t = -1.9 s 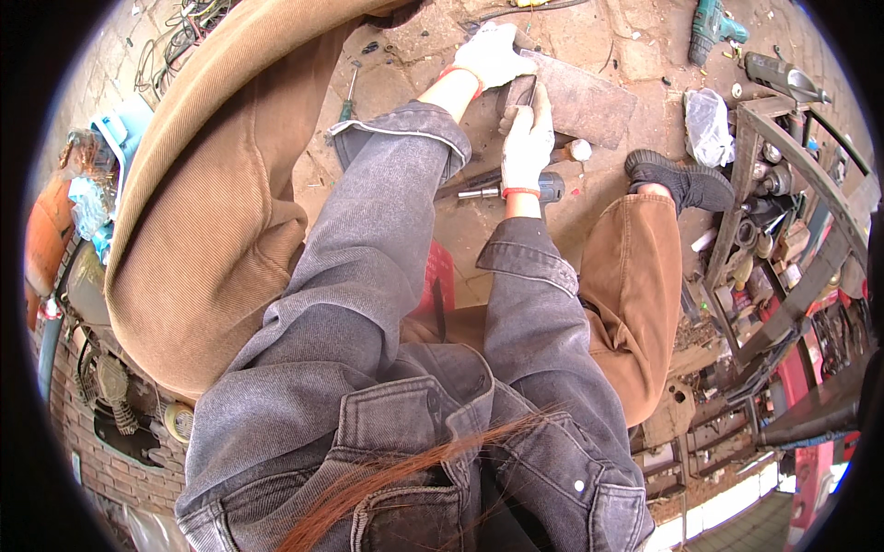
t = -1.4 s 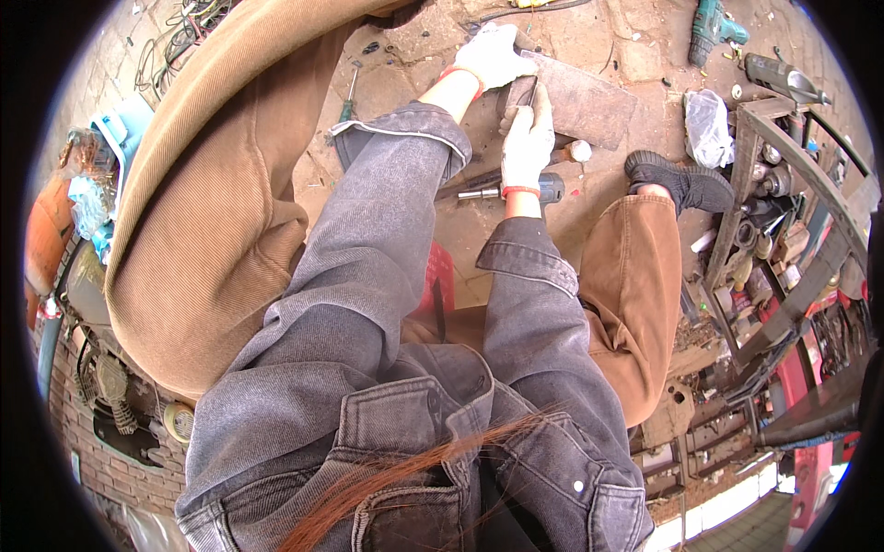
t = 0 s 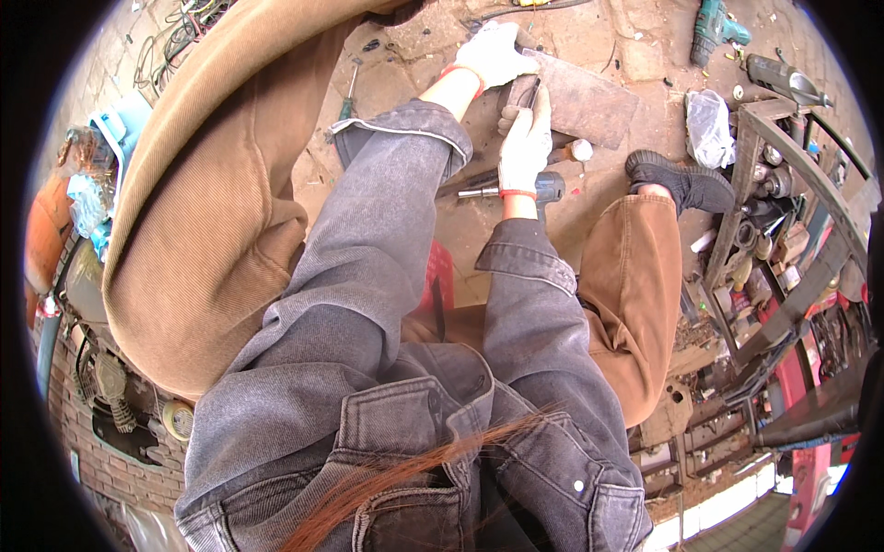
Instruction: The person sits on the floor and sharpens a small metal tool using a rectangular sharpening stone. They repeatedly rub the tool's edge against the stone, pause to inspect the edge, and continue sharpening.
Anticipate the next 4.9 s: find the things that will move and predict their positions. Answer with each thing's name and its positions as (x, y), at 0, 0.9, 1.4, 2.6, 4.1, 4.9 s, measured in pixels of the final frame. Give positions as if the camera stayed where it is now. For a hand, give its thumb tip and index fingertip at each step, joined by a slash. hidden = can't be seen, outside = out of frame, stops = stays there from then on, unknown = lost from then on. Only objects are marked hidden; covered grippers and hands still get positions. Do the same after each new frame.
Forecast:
black utility knife: (535, 97) (553, 102) (555, 83) (537, 94) stops
right hand: (525, 111)/(542, 87) (540, 96)/(560, 99) (535, 85)/(557, 95) (527, 101)/(523, 110) stops

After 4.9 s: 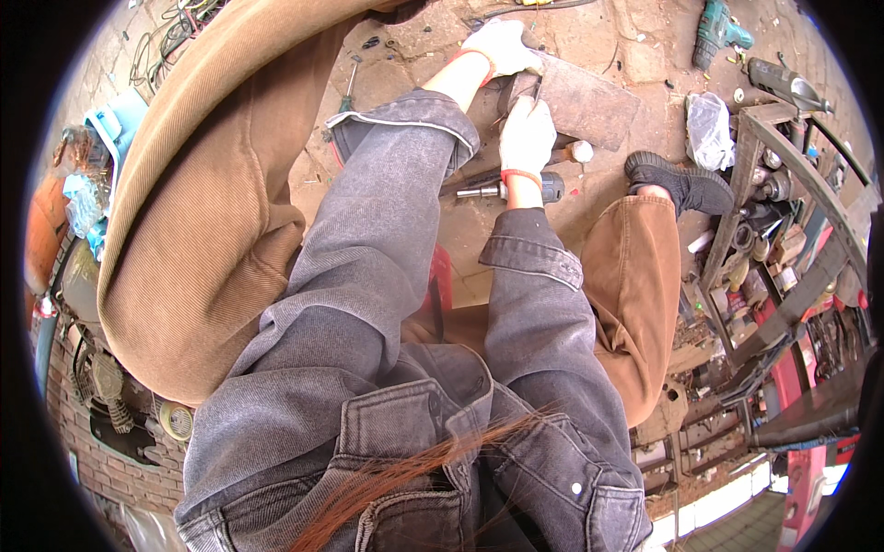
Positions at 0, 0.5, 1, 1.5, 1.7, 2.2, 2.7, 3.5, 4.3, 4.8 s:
black utility knife: (537, 92) (537, 93) (537, 94) (536, 92) (534, 92) (527, 101) (554, 116) (724, 305) (533, 531) (536, 541)
thin copper wire: (522, 90) (522, 90) (522, 91) (521, 91) (520, 91) (513, 96) (534, 111) (616, 183) (470, 504) (467, 510)
left hand: (541, 69)/(520, 36) (539, 66)/(519, 37) (542, 70)/(518, 38) (540, 68)/(518, 35) (541, 68)/(520, 37) (540, 68)/(520, 34) (538, 75)/(506, 55) (587, 167)/(600, 141) (442, 500)/(460, 490) (439, 508)/(457, 496)
right hand: (523, 100)/(524, 108) (522, 106)/(523, 107) (522, 107)/(523, 109) (520, 107)/(523, 108) (520, 107)/(521, 110) (514, 111)/(515, 119) (544, 121)/(533, 123) (708, 285)/(712, 260) (470, 515)/(482, 500) (473, 524)/(495, 507)

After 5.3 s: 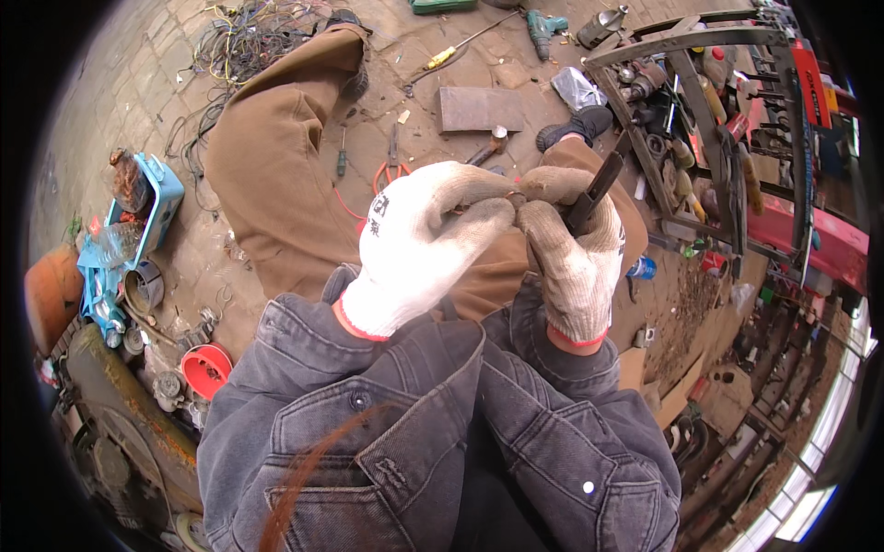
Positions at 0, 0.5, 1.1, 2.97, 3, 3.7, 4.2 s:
black utility knife: (594, 193) (578, 191) (569, 220) (587, 172) (592, 166) (537, 195) (567, 175)
thin copper wire: (515, 192) (512, 197) (508, 203) (500, 210) (501, 210) (494, 201) (496, 162)
left hand: (491, 215)/(501, 189) (478, 218)/(486, 196) (485, 238)/(492, 217) (484, 202)/(494, 205) (482, 201)/(491, 204) (480, 216)/(477, 186) (488, 206)/(489, 179)
right hand: (528, 214)/(529, 181) (520, 213)/(514, 189) (508, 219)/(522, 197) (547, 211)/(513, 203) (552, 206)/(517, 199) (506, 213)/(505, 202) (515, 194)/(513, 180)

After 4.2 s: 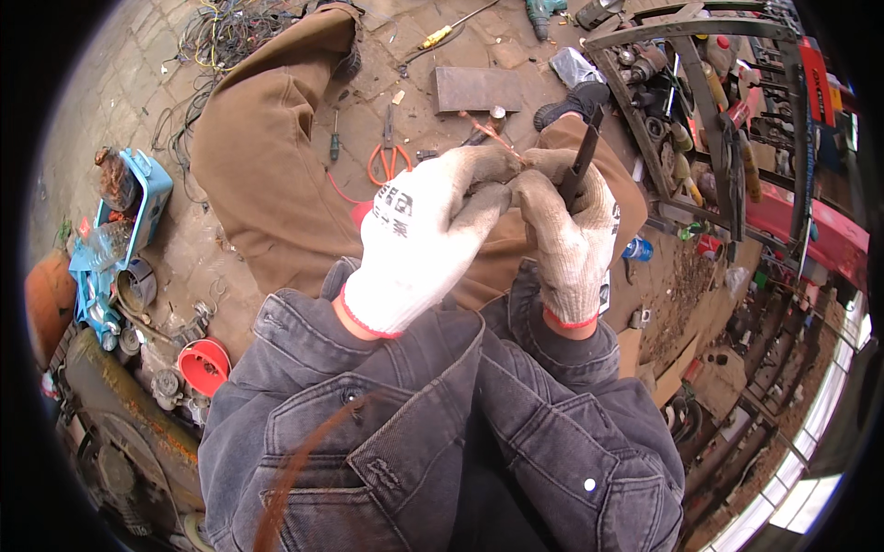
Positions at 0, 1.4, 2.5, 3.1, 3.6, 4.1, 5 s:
black utility knife: (580, 163) (567, 162) (511, 197) (505, 189) (497, 187) (496, 180) (602, 156)
thin copper wire: (506, 148) (499, 162) (497, 165) (492, 157) (485, 158) (484, 158) (505, 185)
left hand: (497, 194)/(498, 165) (495, 191)/(506, 183) (473, 166)/(493, 173) (464, 179)/(489, 160) (465, 166)/(481, 163) (472, 171)/(483, 159) (495, 193)/(509, 186)
right hand: (526, 182)/(523, 166) (513, 198)/(506, 171) (511, 215)/(511, 199) (511, 210)/(514, 201) (496, 210)/(501, 204) (493, 202)/(496, 198) (559, 177)/(538, 171)

